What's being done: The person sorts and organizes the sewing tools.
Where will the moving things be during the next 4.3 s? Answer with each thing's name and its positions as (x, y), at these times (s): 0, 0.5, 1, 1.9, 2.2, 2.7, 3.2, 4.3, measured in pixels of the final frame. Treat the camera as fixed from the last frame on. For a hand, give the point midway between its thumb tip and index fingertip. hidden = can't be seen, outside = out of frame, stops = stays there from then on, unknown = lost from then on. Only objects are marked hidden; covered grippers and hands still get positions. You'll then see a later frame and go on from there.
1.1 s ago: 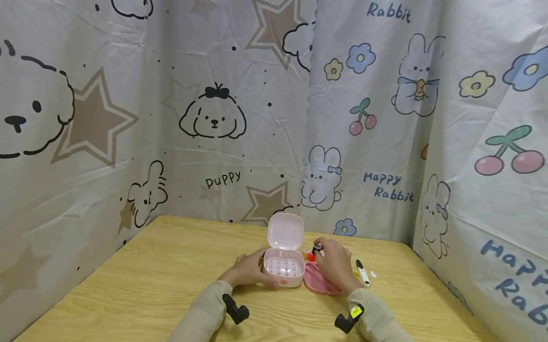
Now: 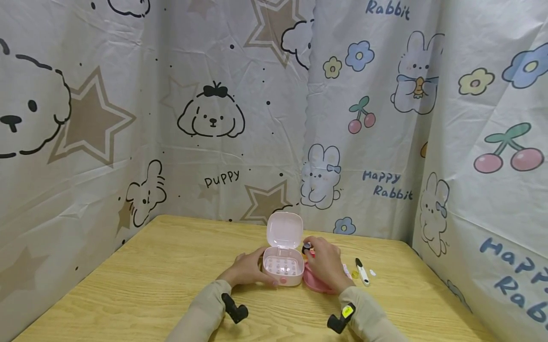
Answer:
black thread spool: (306, 248) (297, 252) (294, 254) (294, 258) stops
right hand: (303, 245) (294, 249) (291, 251) stops

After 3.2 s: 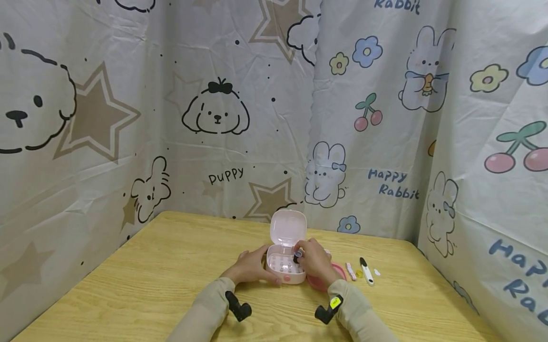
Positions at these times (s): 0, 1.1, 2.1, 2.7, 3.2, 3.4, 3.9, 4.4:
right hand: (295, 254) (295, 253) (296, 253) (304, 237) (309, 234) (312, 235) (319, 237) (323, 242)

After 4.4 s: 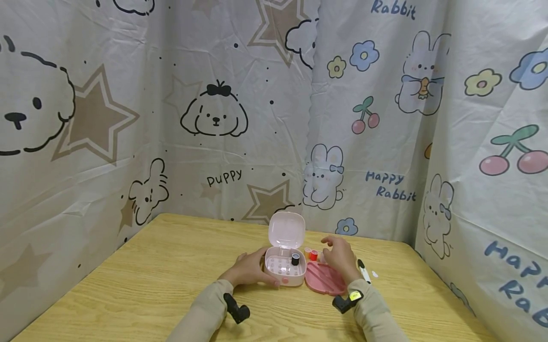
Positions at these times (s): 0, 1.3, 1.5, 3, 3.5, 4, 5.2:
white thread spool: (323, 257) (324, 256) (324, 256) (323, 244) (319, 242) (314, 241) (292, 248)
right hand: (321, 244) (320, 253) (320, 253) (318, 240) (314, 238) (310, 237) (289, 245)

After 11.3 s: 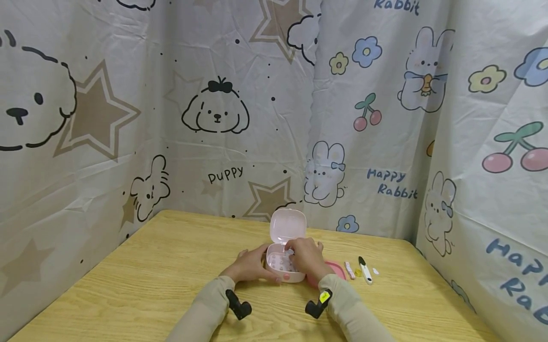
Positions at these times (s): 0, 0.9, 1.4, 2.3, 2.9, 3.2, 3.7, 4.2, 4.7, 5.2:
right hand: (286, 252) (286, 252) (286, 252) (292, 244) (307, 237) (310, 239) (311, 244) (313, 246) stops

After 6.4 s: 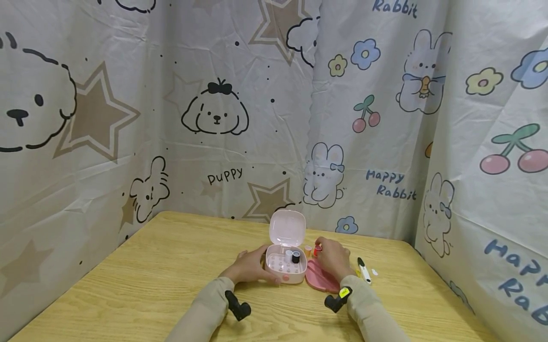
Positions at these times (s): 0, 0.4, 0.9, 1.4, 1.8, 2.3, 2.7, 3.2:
red thread spool: (317, 250) (318, 249) (315, 246) (310, 244) (303, 242) (291, 242) (283, 245) (282, 250)
right hand: (315, 247) (316, 246) (313, 243) (307, 241) (302, 240) (290, 241) (283, 243) (281, 247)

